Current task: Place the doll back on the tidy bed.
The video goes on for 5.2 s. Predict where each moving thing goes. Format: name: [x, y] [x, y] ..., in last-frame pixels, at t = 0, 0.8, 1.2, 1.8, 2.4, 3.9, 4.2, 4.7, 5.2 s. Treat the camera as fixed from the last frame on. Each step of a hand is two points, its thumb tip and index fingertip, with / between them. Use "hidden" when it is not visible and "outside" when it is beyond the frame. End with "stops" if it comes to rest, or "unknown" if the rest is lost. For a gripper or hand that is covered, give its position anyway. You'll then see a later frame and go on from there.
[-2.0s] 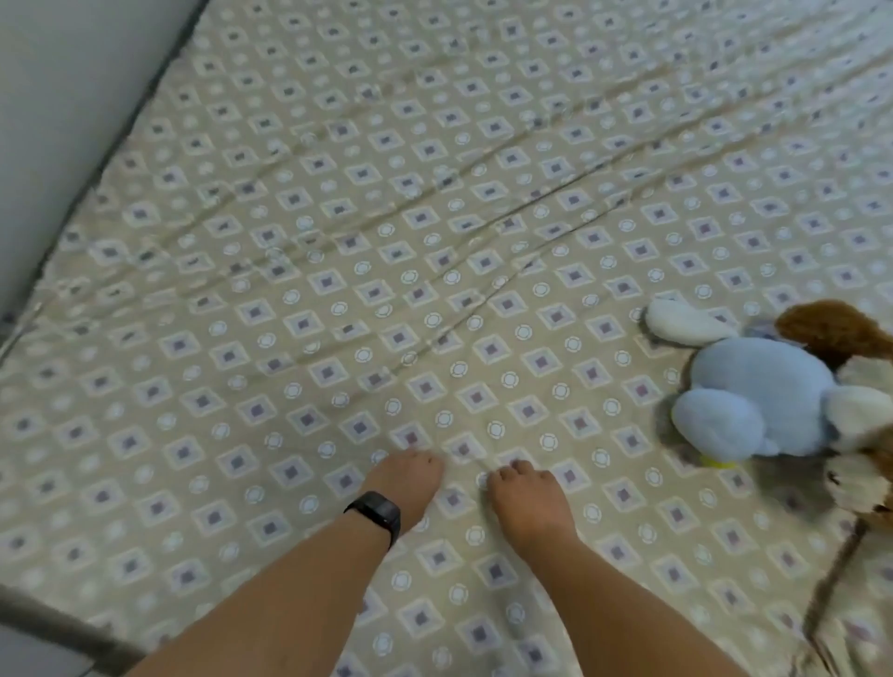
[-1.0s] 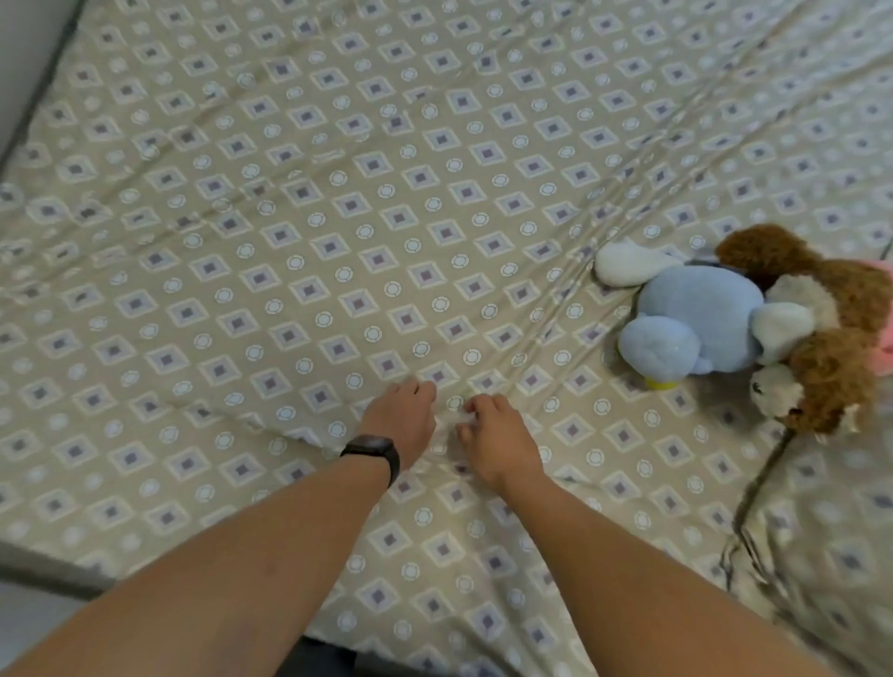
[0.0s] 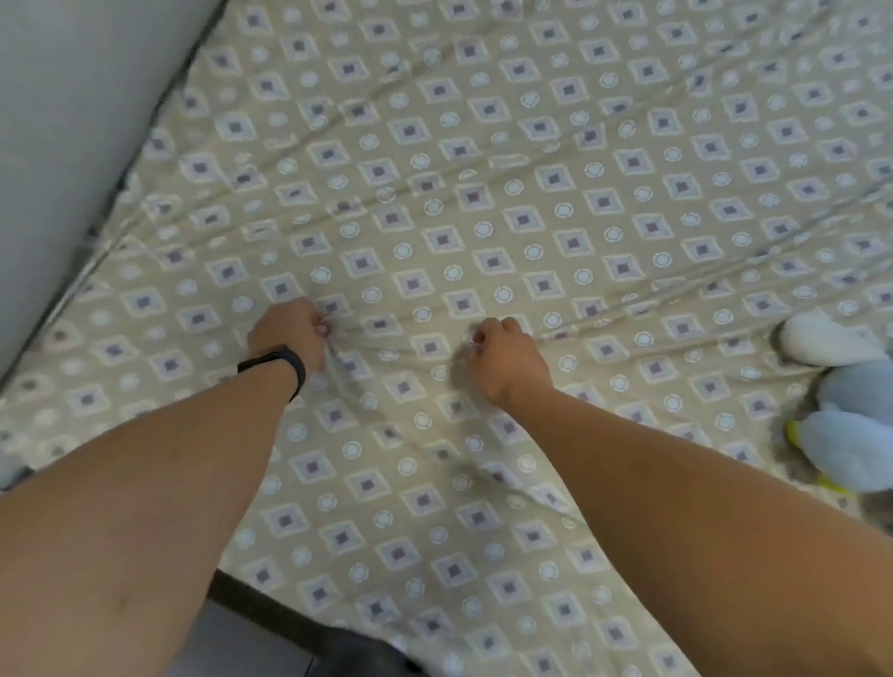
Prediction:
beige diamond-patterned bed sheet: [488, 251] [346, 229] [333, 221] [313, 240] [309, 257] [308, 262] [325, 245] [539, 378] [553, 492]
left hand: [310, 323]/[309, 334] [213, 268]/[218, 268] [183, 235]/[179, 236] [156, 206]/[155, 217] [172, 212]/[135, 192] [158, 212]/[130, 197] [188, 381]/[160, 343] [429, 595]/[409, 541] [422, 674]/[408, 668]
right hand: [477, 344]/[480, 337] [347, 262]/[346, 259] [267, 215]/[280, 205] [219, 138]/[235, 140] [168, 91]/[204, 53] [184, 187]/[184, 145] [296, 320]/[287, 287] [562, 542]/[553, 472] outside

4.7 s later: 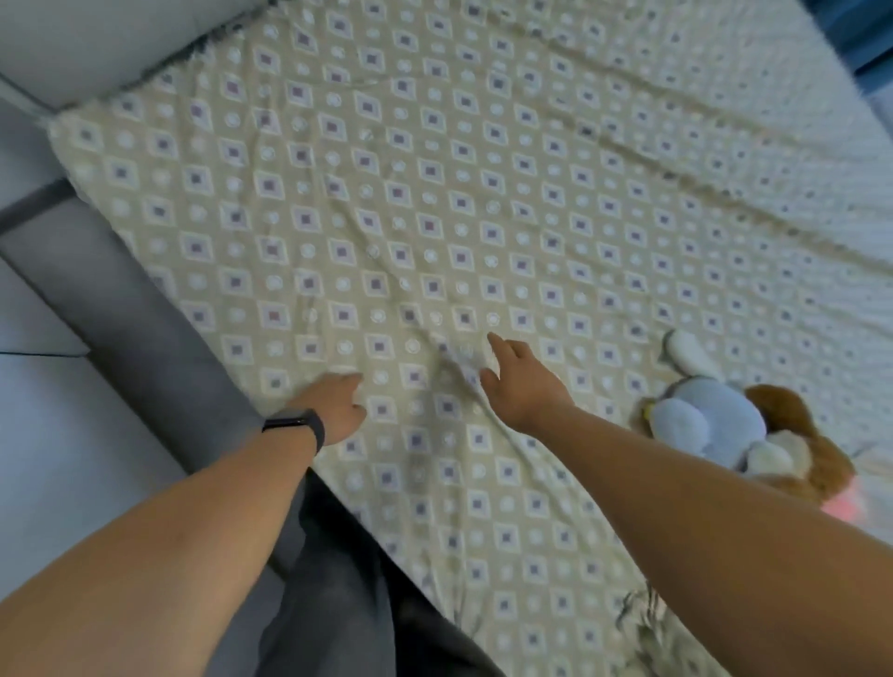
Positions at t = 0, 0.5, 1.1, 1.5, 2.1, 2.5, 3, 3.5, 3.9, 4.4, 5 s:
beige diamond-patterned bed sheet: [516, 251] [493, 332] [474, 387] [491, 421] [525, 489] [540, 451] [417, 339] [329, 221] [308, 229] [265, 180] [263, 204]
left hand: [362, 401]/[359, 367] [323, 474]/[310, 471] [289, 504]/[294, 507] [425, 606]/[415, 596] [426, 614]/[414, 614] [369, 569]/[369, 587] [265, 427]/[265, 413] [253, 406]/[266, 407] [159, 282]/[175, 283] [43, 139]/[118, 176] [45, 134]/[122, 160]
right hand: [485, 365]/[494, 331] [429, 510]/[442, 504] [366, 579]/[362, 570] [444, 620]/[455, 603] [422, 651]/[423, 640] [459, 574]/[453, 561] [331, 468]/[340, 461] [239, 317]/[238, 299] [157, 173]/[156, 144] [158, 168]/[151, 128] [156, 170]/[148, 128]

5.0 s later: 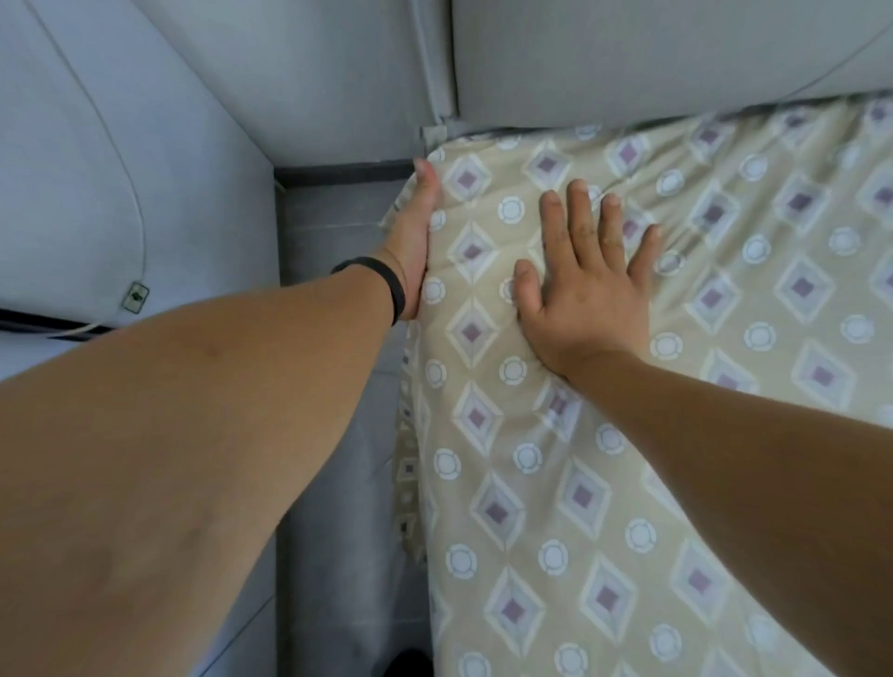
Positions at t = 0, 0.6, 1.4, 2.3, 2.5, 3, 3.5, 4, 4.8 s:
beige diamond-patterned bed sheet: [642, 391] outside stops

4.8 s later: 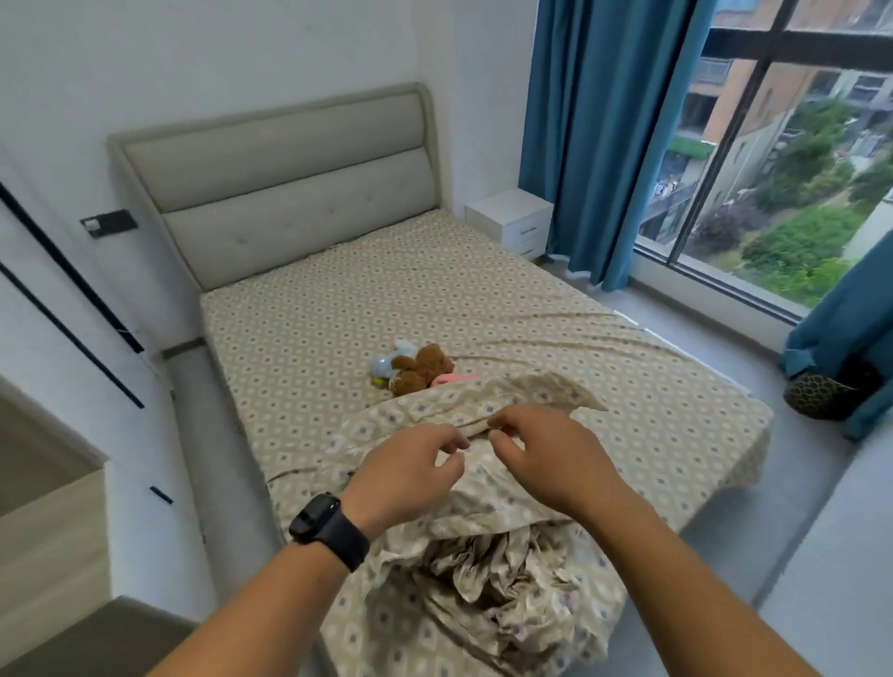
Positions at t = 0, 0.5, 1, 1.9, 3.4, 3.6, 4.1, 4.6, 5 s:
left hand: [466, 449]/[471, 442] [506, 391]/[502, 388] [581, 353]/[575, 351] [711, 216]/[703, 216] [788, 150]/[781, 153] [782, 136]/[774, 138] [690, 140]/[685, 143] [597, 125]/[595, 129] [546, 121]/[545, 125]
right hand: [492, 425]/[488, 419] [511, 357]/[498, 356] [602, 324]/[585, 324] [724, 202]/[707, 201] [806, 132]/[817, 139] [796, 125]/[783, 137] [708, 131]/[700, 137] [611, 118]/[604, 123] [554, 116]/[548, 122]

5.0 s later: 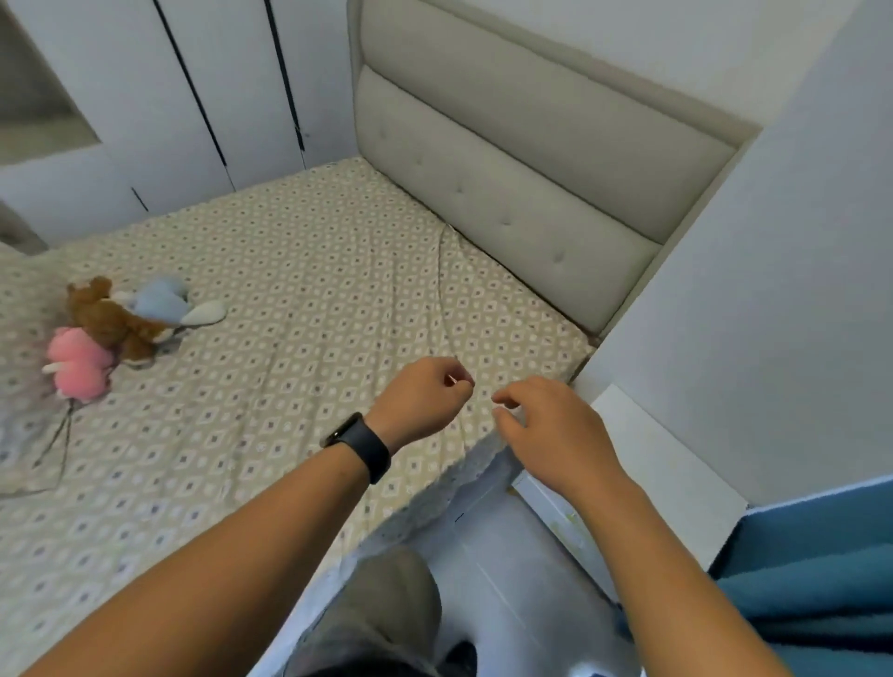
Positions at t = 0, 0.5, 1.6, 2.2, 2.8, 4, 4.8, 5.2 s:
beige diamond-patterned bed sheet: [279, 349] [279, 349] [431, 300] [451, 298] [464, 299] [446, 327] [409, 356] [419, 334]
left hand: [466, 379]/[473, 388] [500, 302]/[499, 310] [506, 350]/[506, 356] [533, 341]/[529, 338] [539, 335]/[546, 324] [507, 386]/[501, 380] [480, 439]/[486, 437] [490, 403]/[490, 392]
right hand: [498, 404]/[492, 396] [537, 301]/[533, 310] [547, 334]/[546, 335] [575, 337]/[586, 339] [570, 329]/[579, 326] [533, 364]/[534, 369] [542, 412]/[533, 407] [538, 355]/[542, 350]

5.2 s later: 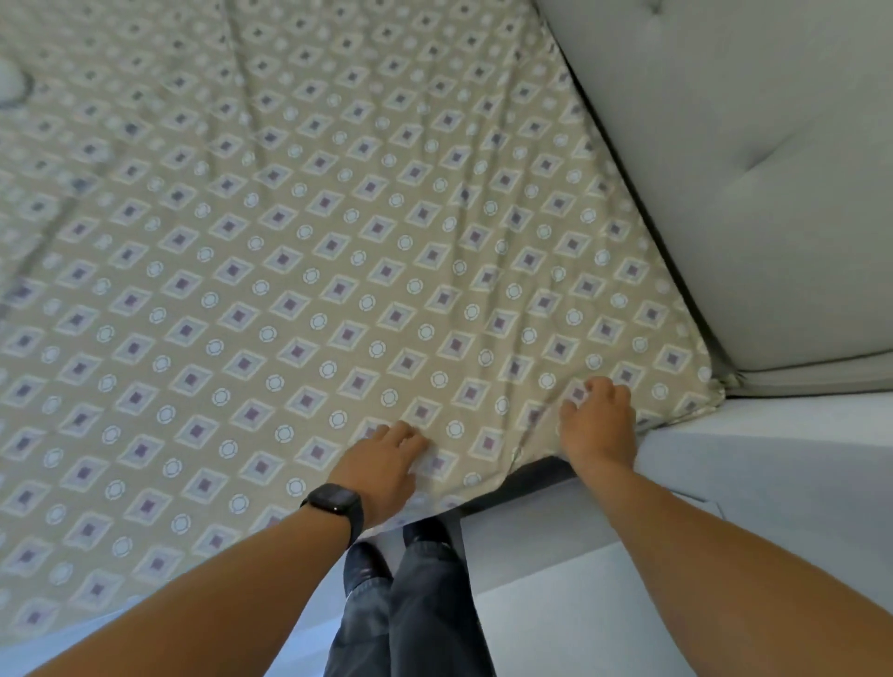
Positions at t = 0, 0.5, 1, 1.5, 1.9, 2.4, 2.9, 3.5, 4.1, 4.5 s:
beige diamond-patterned bed sheet: [321, 265] [403, 240] [430, 233] [421, 224] [199, 214] stops
left hand: [411, 470]/[430, 437] [538, 417]/[560, 367] [532, 434]/[578, 363] [531, 409]/[565, 347] [501, 332]/[526, 282] outside unknown
right hand: [571, 399]/[588, 387] [669, 395]/[676, 406] [619, 320]/[639, 291] [675, 319]/[707, 323] [564, 307]/[561, 251] [100, 178]/outside unknown

